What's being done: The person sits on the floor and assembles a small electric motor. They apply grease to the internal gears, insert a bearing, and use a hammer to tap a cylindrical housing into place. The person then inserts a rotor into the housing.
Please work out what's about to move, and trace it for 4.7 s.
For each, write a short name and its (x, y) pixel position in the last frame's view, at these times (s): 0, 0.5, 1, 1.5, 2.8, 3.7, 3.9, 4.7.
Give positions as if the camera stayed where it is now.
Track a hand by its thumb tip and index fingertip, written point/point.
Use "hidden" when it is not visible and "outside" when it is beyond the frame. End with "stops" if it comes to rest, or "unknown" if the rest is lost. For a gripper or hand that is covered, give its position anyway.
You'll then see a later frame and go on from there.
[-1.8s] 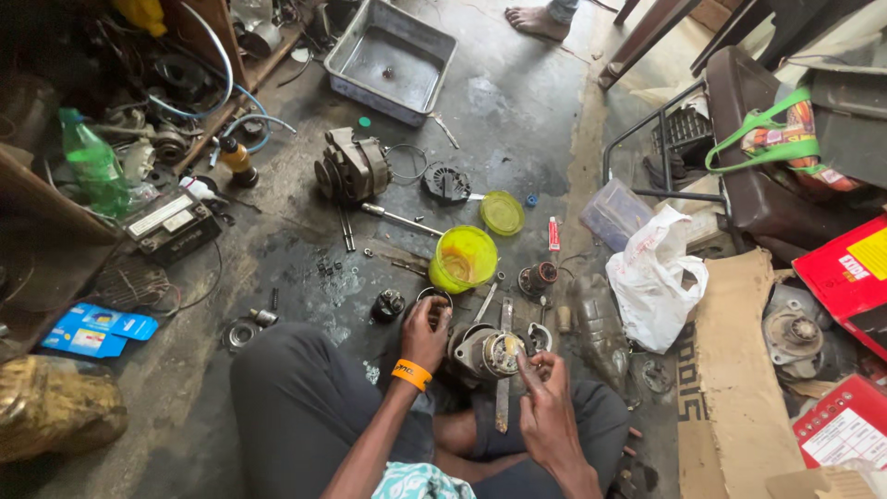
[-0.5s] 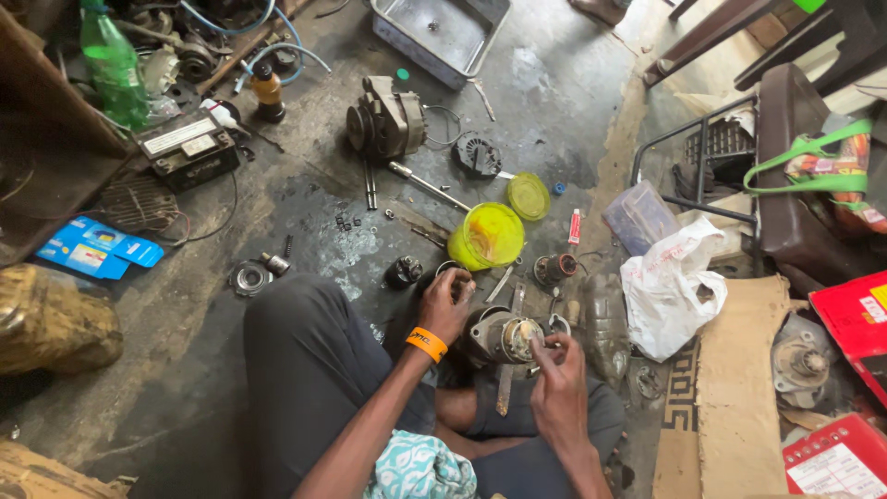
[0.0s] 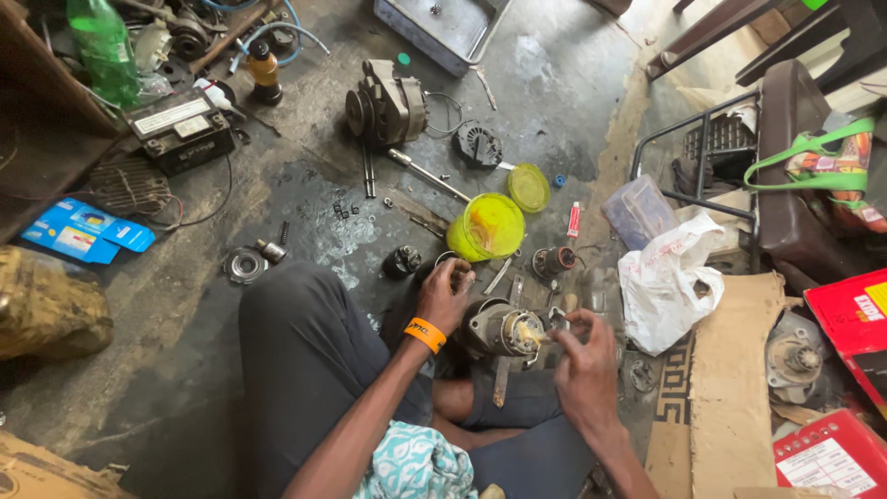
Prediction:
right hand: (569, 355)/(551, 336) (543, 332)/(535, 311) (557, 368)/(537, 324) (569, 374)/(547, 346) (569, 375)/(545, 353) (547, 363)/(529, 332) (561, 366)/(539, 340) (571, 363)/(551, 333)

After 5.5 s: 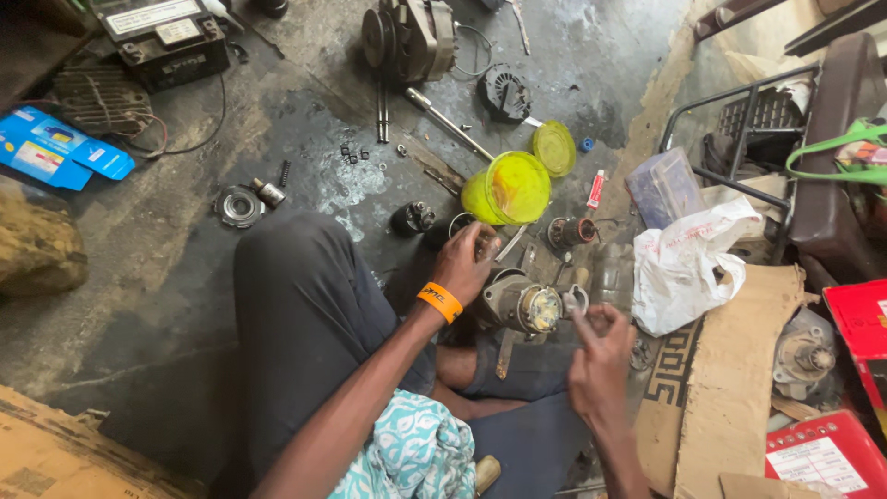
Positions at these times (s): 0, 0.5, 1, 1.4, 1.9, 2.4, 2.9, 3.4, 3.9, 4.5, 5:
right hand: (587, 352)/(574, 309) (569, 336)/(547, 296) (559, 371)/(552, 338) (517, 383)/(534, 323) (572, 373)/(562, 323) (583, 366)/(566, 324) (583, 356)/(572, 331) (575, 355)/(567, 350) (574, 329)/(563, 298) (585, 334)/(594, 283) (544, 374)/(584, 334)

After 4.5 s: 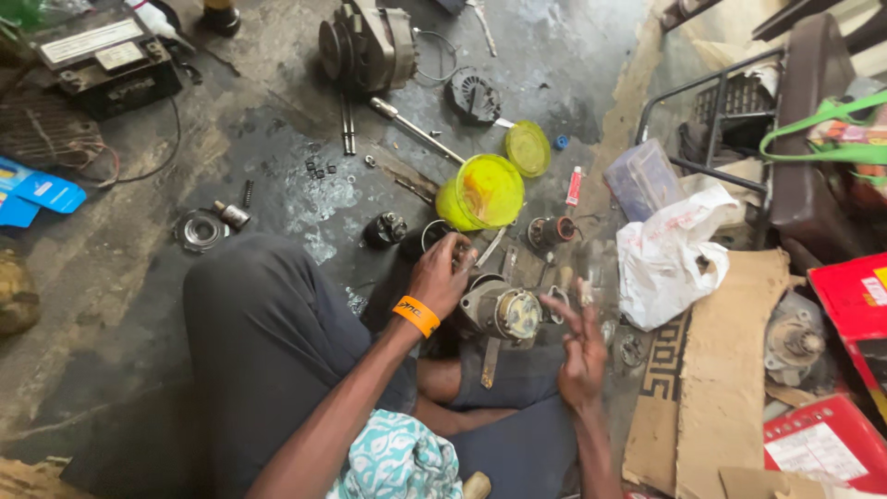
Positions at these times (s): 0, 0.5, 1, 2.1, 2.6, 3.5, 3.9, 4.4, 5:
right hand: (571, 335)/(576, 282) (532, 380)/(570, 336) (573, 382)/(582, 340) (522, 350)/(537, 315) (509, 342)/(531, 303) (561, 359)/(549, 316) (546, 370)/(541, 312) (554, 378)/(548, 313) (558, 411)/(531, 359)

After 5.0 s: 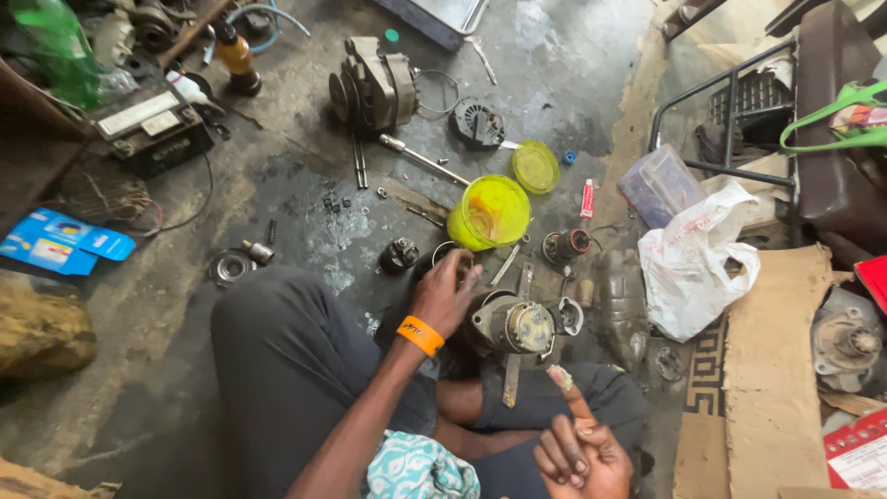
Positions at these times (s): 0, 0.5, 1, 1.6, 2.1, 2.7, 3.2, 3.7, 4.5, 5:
teal and white patterned cloth: (421, 469) outside (400, 468) (407, 438) (406, 459) (427, 469) (361, 481) (415, 478) stops
bunch of small metal springs: (335, 204) (335, 204) (335, 204) (335, 204) (335, 204) (335, 204) (335, 204) (335, 204) (320, 178) (330, 168)
left hand: (479, 268)/(469, 256) outside/(423, 456) (492, 423)/(506, 427) (394, 360)/(392, 327) (404, 361)/(396, 334) (426, 394)/(449, 386) (351, 484)/(378, 450) (408, 351)/(419, 336) (325, 200)/(328, 194) (341, 181)/(345, 176)
right hand: (587, 430)/(554, 378) (562, 426)/(532, 381) (443, 470)/(430, 455) (406, 419)/(403, 417) (412, 425)/(419, 402) (415, 422)/(404, 402) (457, 463)/(463, 458) (553, 428)/(606, 400) (394, 349)/(393, 326) (341, 201)/(342, 203)

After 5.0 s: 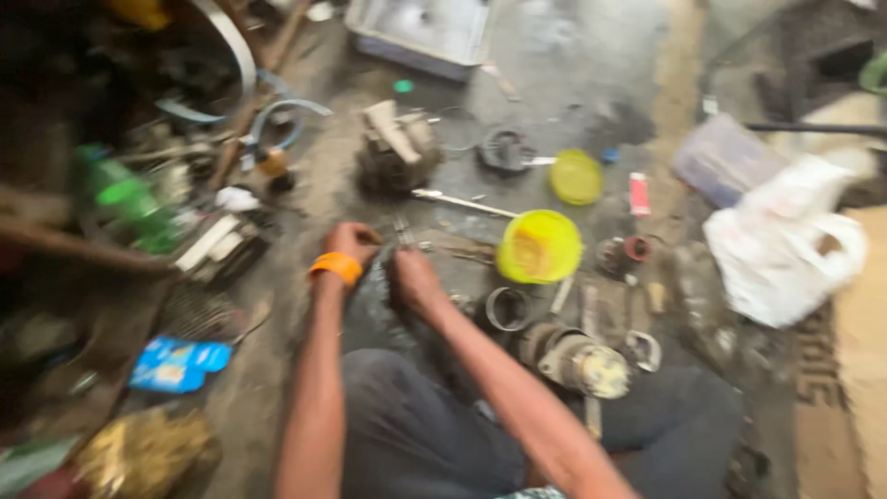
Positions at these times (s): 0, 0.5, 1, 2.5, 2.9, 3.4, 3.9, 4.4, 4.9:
bunch of small metal springs: (373, 240) (506, 342) (537, 370) (566, 392) (565, 393) (566, 398) (566, 404) (517, 404) (513, 398)
left hand: (384, 238)/(388, 231) (495, 328)/(493, 320) (532, 372)/(529, 361) (560, 394)/(547, 380) (557, 395)/(546, 384) (555, 401)/(550, 396) (553, 407)/(549, 402) (516, 406)/(510, 392) (515, 397)/(511, 384)
right hand: (389, 257)/(390, 258) (603, 321)/(594, 306) (586, 335)/(569, 326) (620, 379)/(610, 367) (583, 332)/(575, 318) (596, 318)/(595, 308) (591, 325)/(587, 313) (588, 353)/(575, 342) (597, 351)/(579, 343)

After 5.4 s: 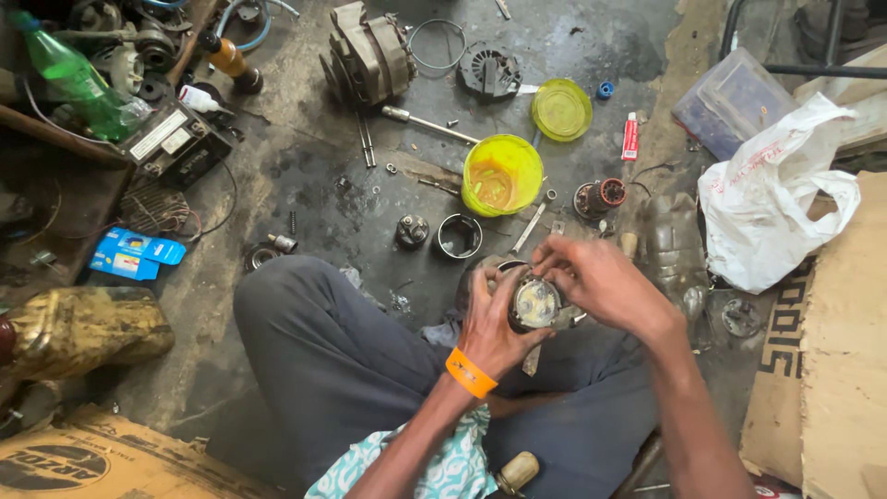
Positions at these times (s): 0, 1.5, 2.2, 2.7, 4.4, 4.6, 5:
left hand: (550, 339)/(522, 267) (523, 334)/(508, 296) (530, 315)/(525, 254) (536, 320)/(531, 261) (441, 238)/(435, 232) (459, 295)/(457, 291) (494, 294)/(485, 284)
right hand: (552, 275)/(540, 256) (549, 339)/(546, 325) (559, 305)/(561, 294) (562, 311)/(568, 300) (564, 351)/(560, 342) (556, 366)/(552, 358) (542, 362)/(537, 355)

